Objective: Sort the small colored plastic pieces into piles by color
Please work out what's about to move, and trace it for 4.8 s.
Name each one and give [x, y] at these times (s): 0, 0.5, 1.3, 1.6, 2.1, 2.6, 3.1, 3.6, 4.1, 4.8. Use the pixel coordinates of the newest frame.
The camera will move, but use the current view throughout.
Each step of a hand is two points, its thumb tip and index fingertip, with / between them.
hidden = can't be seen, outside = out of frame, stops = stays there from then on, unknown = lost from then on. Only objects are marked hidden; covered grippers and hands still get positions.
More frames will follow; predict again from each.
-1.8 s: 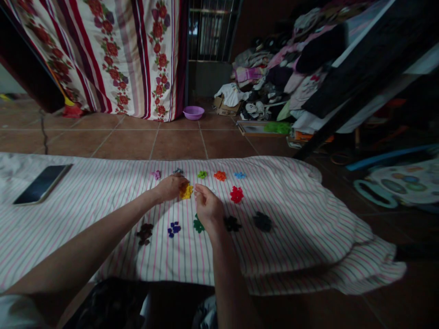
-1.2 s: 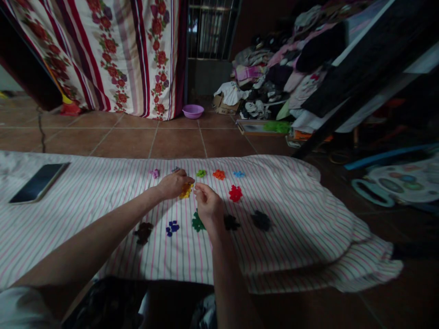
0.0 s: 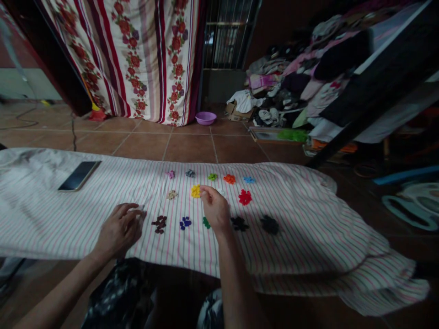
left hand: [135, 218]/[142, 215] [135, 254]/[145, 249] [106, 296]/[128, 274] [134, 276]/[150, 261] [151, 255]/[162, 244] [144, 236]/[150, 230] [152, 232]/[157, 220] [156, 227]/[159, 215] [156, 227]/[158, 217] [147, 222]/[151, 218]
right hand: [204, 191]/[198, 188] [197, 223]/[190, 217] [167, 263]/[155, 243] [172, 253]/[162, 236] [170, 246]/[159, 233] [171, 231]/[167, 222] [168, 222]/[164, 215] [171, 221]/[166, 211] [175, 226]/[167, 213] [202, 216]/[201, 207]

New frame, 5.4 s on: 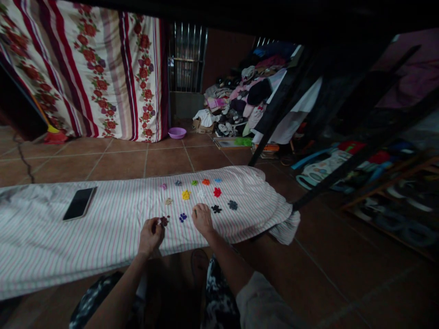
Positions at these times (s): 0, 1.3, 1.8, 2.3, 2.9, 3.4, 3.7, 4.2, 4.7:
small light green plastic piece: hidden [195, 205] [202, 208] [199, 197] [196, 181] stops
right hand: [194, 211]/[192, 212] [195, 209]/[193, 205] [206, 213]/[200, 209] [202, 204]/[196, 198] [198, 187]/[195, 181] [196, 185]/[193, 183] [195, 184]/[191, 183] [195, 184]/[191, 181] [199, 181]/[194, 179]

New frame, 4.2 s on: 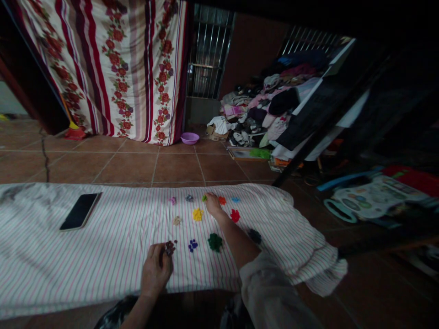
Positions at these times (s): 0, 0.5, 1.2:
right hand: [208, 201]/[203, 197] [214, 199]/[208, 195] [249, 276]/[241, 267]

